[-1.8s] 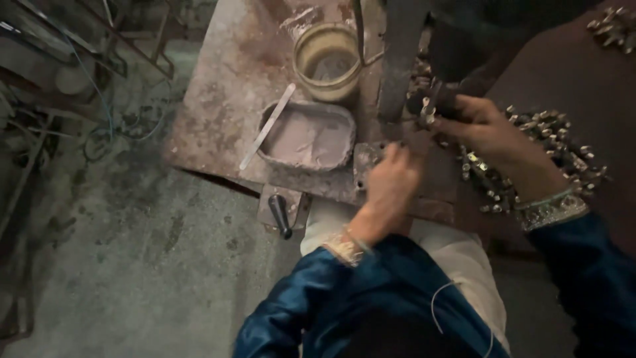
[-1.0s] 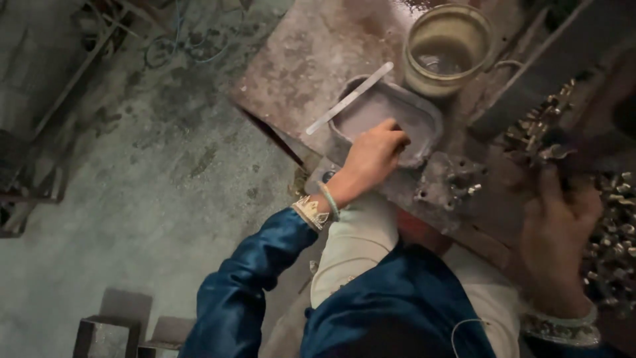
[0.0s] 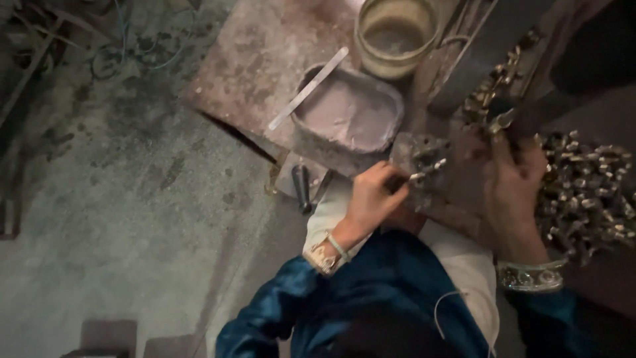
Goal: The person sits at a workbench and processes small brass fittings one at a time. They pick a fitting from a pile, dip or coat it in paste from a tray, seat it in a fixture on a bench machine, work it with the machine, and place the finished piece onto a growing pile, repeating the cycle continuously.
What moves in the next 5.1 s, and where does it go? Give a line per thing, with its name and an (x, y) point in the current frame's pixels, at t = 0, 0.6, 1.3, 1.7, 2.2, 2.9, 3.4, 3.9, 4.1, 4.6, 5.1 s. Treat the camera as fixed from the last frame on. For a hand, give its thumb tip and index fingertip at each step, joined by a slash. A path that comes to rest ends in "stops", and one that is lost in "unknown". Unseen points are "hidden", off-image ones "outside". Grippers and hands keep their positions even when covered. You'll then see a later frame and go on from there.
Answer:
machine feed lever with dark knob: (506, 123) (510, 126) (502, 124) (492, 129) (475, 159) (457, 159) (504, 125) (503, 126) (486, 118) (509, 122) (505, 117)
brass valve fitting: (433, 166) (433, 166) (433, 166) (433, 166) (433, 166) (444, 158) (458, 125) hidden hidden hidden hidden
brass valve fitting: hidden hidden hidden hidden hidden hidden hidden hidden hidden (447, 182) (427, 172)
small brass plug: (414, 178) (430, 158) hidden hidden hidden hidden hidden hidden hidden hidden hidden
left hand: (406, 187)/(405, 179) (419, 163)/(430, 152) (476, 134)/(475, 94) (451, 139)/(482, 104) (410, 163)/(429, 144) (442, 161)/(441, 139) (463, 138)/(461, 108) (468, 196)/(475, 186) (464, 181)/(465, 177) (429, 198)/(455, 178) (497, 183)/(491, 171)
right hand: (504, 134)/(506, 133) (500, 136)/(499, 132) (495, 139)/(493, 129) (484, 146)/(482, 134) (476, 170)/(474, 154) (451, 177)/(462, 155) (493, 134)/(491, 127) (490, 130)/(500, 114) (479, 138)/(477, 128) (500, 144)/(491, 130) (490, 135)/(490, 119)

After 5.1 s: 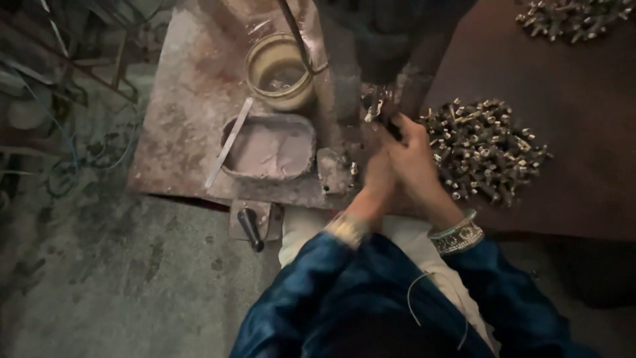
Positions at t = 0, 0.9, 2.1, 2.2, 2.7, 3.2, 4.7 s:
machine feed lever with dark knob: (381, 110) (389, 118) (391, 117) (391, 116) (379, 114) (377, 119) (379, 132)
small brass plug: hidden hidden (341, 196) (341, 194) (334, 147) hidden hidden
left hand: (414, 163)/(408, 155) (289, 168)/(292, 161) (344, 203)/(338, 196) (345, 202)/(338, 196) (337, 153)/(329, 144) (327, 156)/(314, 127) (364, 139)/(353, 120)
right hand: (375, 128)/(373, 116) (385, 130)/(383, 131) (393, 135)/(402, 127) (391, 132)/(397, 126) (377, 130)/(380, 128) (377, 133)/(375, 121) (370, 153)/(372, 131)

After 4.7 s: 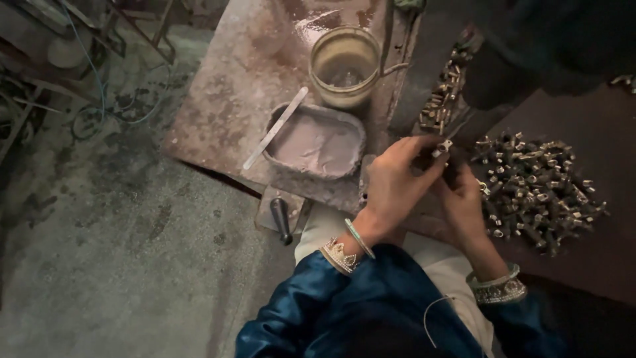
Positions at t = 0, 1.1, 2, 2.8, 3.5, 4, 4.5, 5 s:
machine feed lever with dark knob: (447, 151) (444, 134) (445, 118) (450, 122) (464, 124) (456, 128) (451, 138) (458, 134)
brass valve fitting: hidden hidden (426, 188) (410, 185) stops
small brass plug: hidden hidden hidden hidden hidden (386, 198) (397, 200) (400, 175)
left hand: (444, 157)/(437, 136) (463, 161)/(456, 145) (414, 213)/(431, 200) (438, 234)/(439, 226) (343, 162)/(344, 159) (381, 207)/(379, 196) (398, 207)/(393, 197) (395, 185)/(394, 167)
right hand: (433, 171)/(438, 148) (436, 150)/(444, 134) (415, 143)/(422, 105) (429, 117)/(458, 113) (445, 108)/(452, 127) (438, 116)/(452, 138) (428, 118)/(431, 120) (435, 115)/(441, 114)

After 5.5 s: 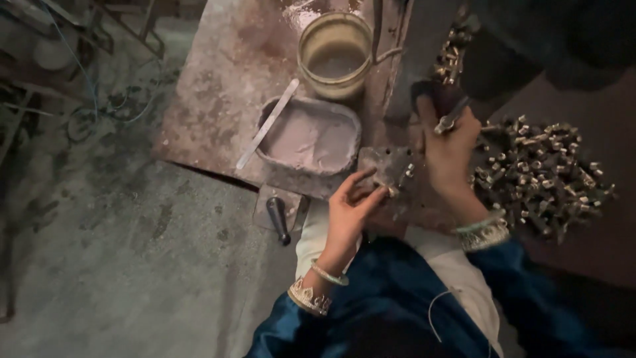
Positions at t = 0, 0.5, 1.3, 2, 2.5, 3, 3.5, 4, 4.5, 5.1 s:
machine feed lever with dark knob: (445, 117) (436, 128) (429, 168) (427, 163) (449, 119) (430, 117) (446, 117) (446, 126) (459, 121) (468, 127)
brass valve fitting: hidden hidden hidden hidden hidden hidden (462, 221) (426, 181) (405, 187) (405, 187)
small brass plug: (390, 189) (390, 169) hidden hidden hidden hidden hidden hidden hidden hidden
left hand: (380, 196)/(374, 174) (388, 180)/(380, 154) (397, 182)/(396, 165) (430, 183)/(423, 158) (431, 218)/(442, 190) (468, 168)/(485, 155) (461, 229)/(460, 208) (414, 202)/(417, 181) (451, 230)/(465, 217) (343, 167)/(344, 166)
right hand: (419, 108)/(421, 115) (415, 114)/(419, 112) (419, 219)/(431, 173) (414, 175)/(417, 156) (424, 127)/(428, 135) (409, 121)/(423, 123) (418, 138)/(417, 138) (417, 144)/(413, 137) (437, 115)/(445, 128) (450, 114)/(456, 124)

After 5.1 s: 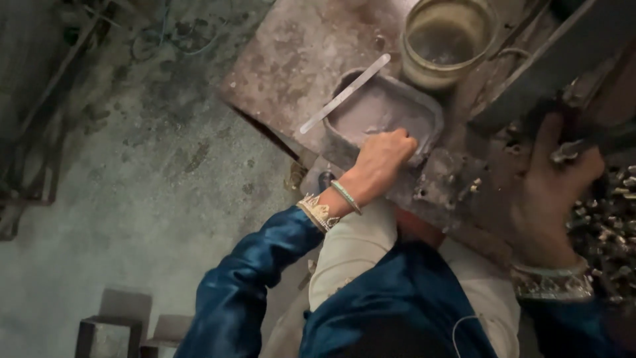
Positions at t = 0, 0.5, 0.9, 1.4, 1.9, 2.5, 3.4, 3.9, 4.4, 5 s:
machine feed lever with dark knob: (564, 145) (551, 151) (551, 144) (549, 135) (544, 147) (505, 173) (488, 178) (534, 135) (513, 140) (495, 145)
brass valve fitting: (469, 188) (469, 188) (469, 188) (469, 188) (469, 188) (469, 188) (479, 175) (485, 166) hidden hidden
small brass plug: hidden (427, 182) (447, 205) (459, 157) (447, 202) hidden hidden hidden hidden hidden
left hand: (401, 151)/(402, 150) (420, 193)/(425, 183) (446, 214)/(446, 203) (446, 165)/(447, 159) (442, 201)/(441, 178) (433, 180)/(456, 159) (478, 198)/(479, 176) (485, 178)/(484, 143) (557, 169)/(564, 165) (510, 176)/(513, 160)
right hand: (548, 126)/(551, 137) (536, 128)/(546, 143) (534, 120)/(538, 132) (543, 113)/(543, 138) (528, 121)/(520, 132) (478, 170)/(484, 164) (487, 199)/(503, 184) (515, 118)/(525, 108) (491, 126)/(494, 141) (480, 135)/(495, 122)

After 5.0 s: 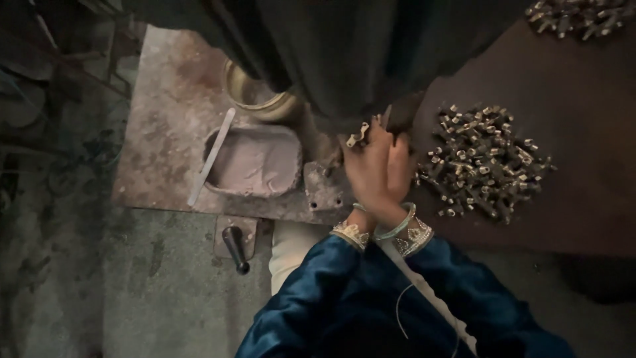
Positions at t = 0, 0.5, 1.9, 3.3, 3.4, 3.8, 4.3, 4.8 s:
machine feed lever with dark knob: (356, 135) (371, 127) (379, 117) (385, 120) (382, 119) (374, 123) (381, 116) (371, 128)
brass valve fitting: hidden (395, 167) (363, 176) stops
small brass plug: hidden hidden hidden (337, 197) (334, 193) (333, 169) (343, 179) (341, 197)
left hand: (410, 144)/(406, 130) (402, 162)/(393, 150) (428, 163)/(429, 162) (333, 206)/(328, 199) (335, 204)/(330, 198) (343, 178)/(331, 167) (339, 191)/(335, 171) (330, 200)/(323, 177)
right hand: (339, 133)/(346, 117) (349, 140)/(354, 144) (357, 141)/(363, 135) (366, 104)/(377, 107) (359, 105)/(367, 111) (359, 107)/(362, 115) (359, 104)/(364, 107) (346, 115)/(349, 108)

